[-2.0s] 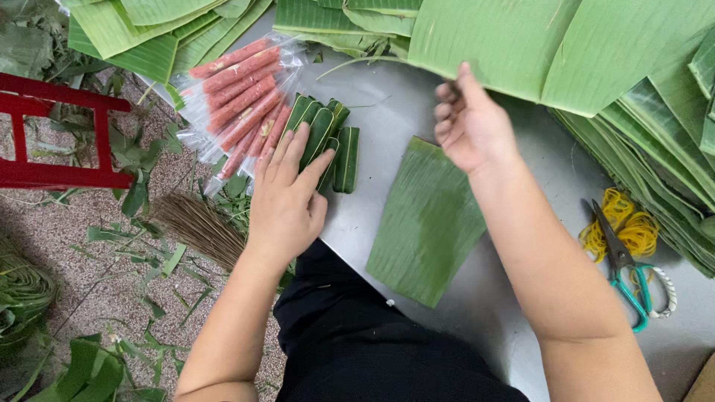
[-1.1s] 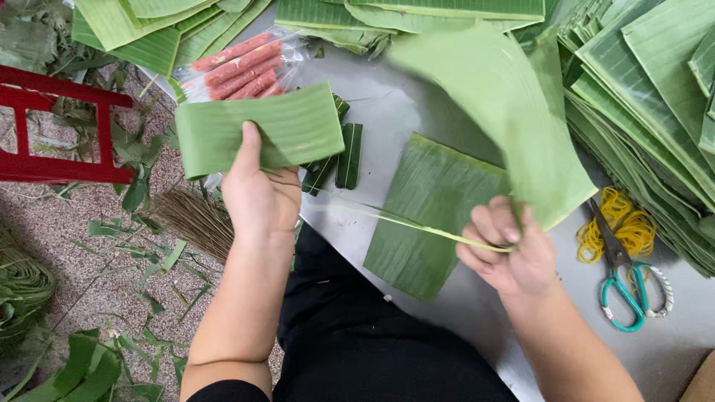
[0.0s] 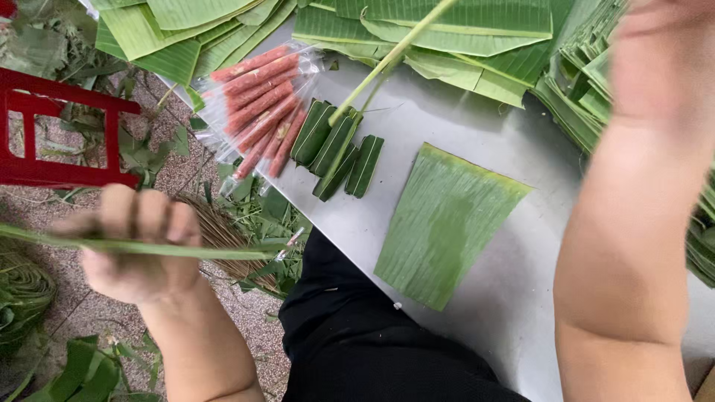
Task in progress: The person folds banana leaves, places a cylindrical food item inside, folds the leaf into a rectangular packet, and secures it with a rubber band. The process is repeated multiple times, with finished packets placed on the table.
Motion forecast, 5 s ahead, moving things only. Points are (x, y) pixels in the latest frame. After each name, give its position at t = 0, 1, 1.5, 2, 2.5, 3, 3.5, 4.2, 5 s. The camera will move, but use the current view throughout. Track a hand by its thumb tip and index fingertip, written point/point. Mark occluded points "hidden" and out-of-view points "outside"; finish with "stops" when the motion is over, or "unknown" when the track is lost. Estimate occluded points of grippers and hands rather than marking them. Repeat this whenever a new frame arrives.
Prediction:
dark green banana leaf wrapper: (445, 226) (445, 226) (445, 226) (445, 226) (445, 226) (445, 226) (443, 218) (416, 201) (421, 197)
small banana leaf liner: (134, 246) (388, 188) (452, 224) (424, 262) (449, 291) (445, 224) (452, 227) (419, 223) (417, 211)
left hand: (86, 201)/(78, 196) (376, 185)/(387, 180) (441, 262)/(457, 235) (388, 216)/(431, 228) (438, 303)/(429, 298) (424, 195)/(415, 147) (405, 219)/(402, 213) (213, 197)/(191, 184) (275, 89)/(264, 71)
right hand: outside (440, 218)/(420, 209) (456, 234)/(453, 206) (416, 313)/(407, 280) (469, 283)/(467, 267) (429, 265)/(413, 245) (431, 263)/(415, 248) (422, 278)/(401, 265) (408, 272)/(399, 240)

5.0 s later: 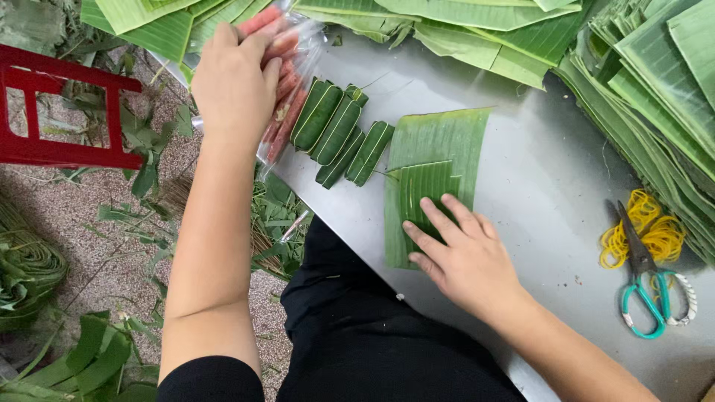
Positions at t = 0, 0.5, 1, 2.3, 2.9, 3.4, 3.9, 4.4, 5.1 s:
pink meat roll in plastic: hidden hidden hidden outside (447, 214) (428, 227) (444, 229) (431, 235) (437, 243)
left hand: (278, 63)/(265, 44) outside/(237, 10) unknown
right hand: (416, 260)/(408, 227) (417, 252)/(408, 227) (416, 252)/(407, 227) (416, 254)/(410, 228) (454, 222)/(449, 193) (449, 248)/(441, 217) (452, 237)/(462, 212) (439, 250)/(442, 236) (441, 219)/(446, 197)

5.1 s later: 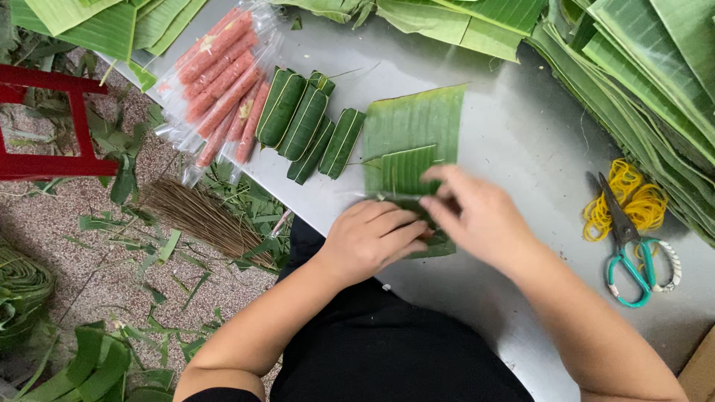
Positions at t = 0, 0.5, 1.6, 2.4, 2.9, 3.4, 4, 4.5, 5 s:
small banana leaf liner: (407, 184) (407, 184) (407, 184) (407, 184) (407, 184) (407, 184) (420, 183) (422, 178) (432, 175)
pink meat roll in plastic: (422, 231) (412, 210) (412, 200) (408, 217) (408, 199) (420, 207) (418, 206) hidden hidden
left hand: (420, 246)/(423, 223) (387, 227)/(393, 212) (386, 207)/(399, 189) (394, 229)/(401, 200) (374, 207)/(378, 191) (377, 208)/(380, 206) (410, 234)/(402, 205) (406, 219)/(410, 198) (412, 216)/(414, 194)
right hand: (425, 206)/(429, 181) (425, 242)/(429, 206) (433, 204)/(428, 189) (439, 207)/(417, 213) (450, 218)/(434, 202) (464, 204)/(448, 211) (427, 229)/(432, 211) (430, 223)/(429, 203) (435, 209)/(430, 185)

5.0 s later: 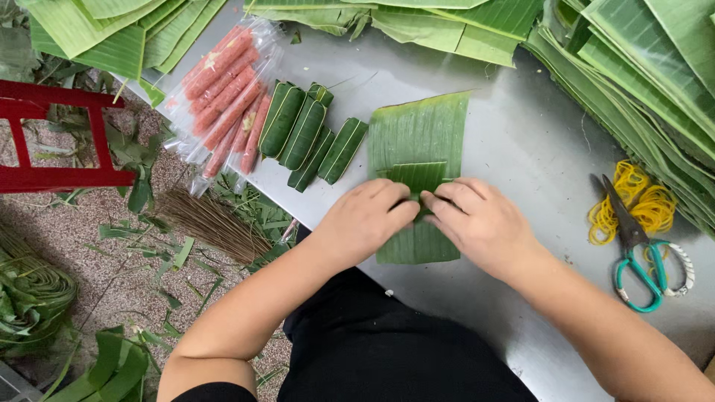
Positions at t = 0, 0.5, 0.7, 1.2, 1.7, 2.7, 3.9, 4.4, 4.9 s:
dark green banana leaf wrapper: (417, 176) (417, 176) (417, 176) (417, 176) (410, 154) (408, 169) (411, 218) (415, 222) (430, 234)
small banana leaf liner: (418, 184) (416, 171) (413, 179) (405, 200) (408, 182) hidden hidden hidden hidden
left hand: (409, 224)/(410, 202) (379, 245)/(400, 230) (376, 248)/(392, 231) (376, 242)/(400, 223) (412, 190)/(412, 151) (395, 213)/(388, 193) (420, 235)/(413, 180) (412, 266)/(424, 187) (410, 261)/(449, 231)
right hand: (432, 216)/(426, 193) (435, 191)/(429, 167) (429, 198)/(421, 176) (429, 219)/(418, 194) (427, 207)/(430, 189) (415, 210)/(416, 186) (411, 264)/(402, 219) (409, 260)/(417, 204) (414, 269)/(416, 252)

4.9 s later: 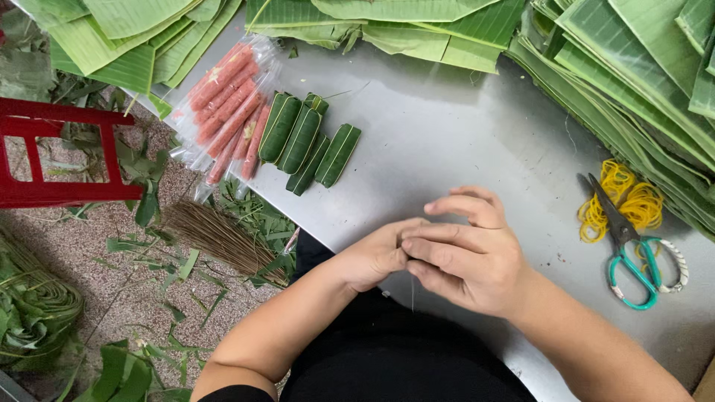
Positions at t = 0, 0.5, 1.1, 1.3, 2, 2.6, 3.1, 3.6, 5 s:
dark green banana leaf wrapper: (426, 231) (441, 243) (453, 264) (447, 255) (435, 258) (440, 268) (415, 220) (424, 255) (327, 150)
yellow rubber band: hidden hidden hidden hidden (475, 217) (460, 217) (400, 235) (453, 220) hidden
left hand: (407, 259)/(447, 232) (421, 283)/(444, 209) (439, 297)/(449, 229) (430, 288)/(440, 220) (425, 307)/(430, 208) (421, 308)/(435, 216) (408, 241)/(423, 181) (434, 271)/(411, 223) (333, 198)/(343, 159)
right hand: (411, 265)/(412, 248) (452, 217)/(436, 215) (500, 218)/(479, 214) (604, 177)/(617, 178) (469, 232)/(466, 223) (474, 225)/(460, 236) (418, 279)/(428, 260) (443, 235)/(437, 186) unknown

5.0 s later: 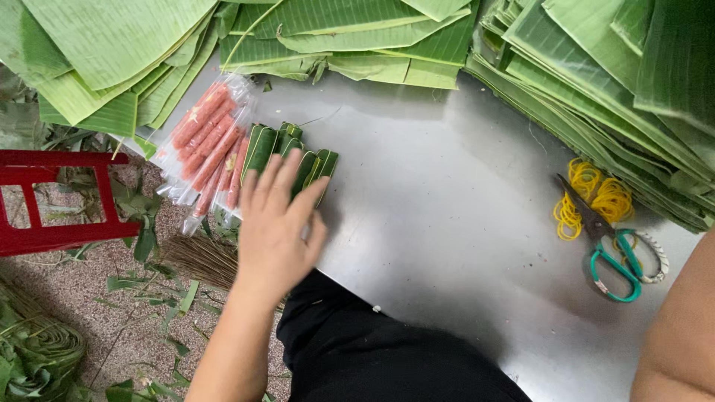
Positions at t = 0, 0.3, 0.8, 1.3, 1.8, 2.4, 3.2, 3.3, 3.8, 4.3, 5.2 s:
broad ribbed banana leaf: hidden (595, 115) (432, 127) (220, 119) (402, 156) (405, 216) (427, 234) stops
narrow banana leaf strip: hidden hidden hidden hidden hidden (566, 206) (363, 163) (359, 201) (353, 161) (321, 72) (359, 182)
light green tapered leaf piece: hidden hidden hidden hidden hidden hidden hidden hidden (412, 45) (393, 160) (344, 139)
left hand: (317, 220)/(323, 183) (394, 235)/(378, 152) (362, 184)/(372, 165) (208, 146)/(228, 123) (354, 175)/(365, 156) (401, 219)/(360, 147) (373, 222)/(385, 202) (369, 227)/(382, 206) (339, 169)/(378, 166) (380, 176)/(378, 156) (353, 163)/(375, 171)

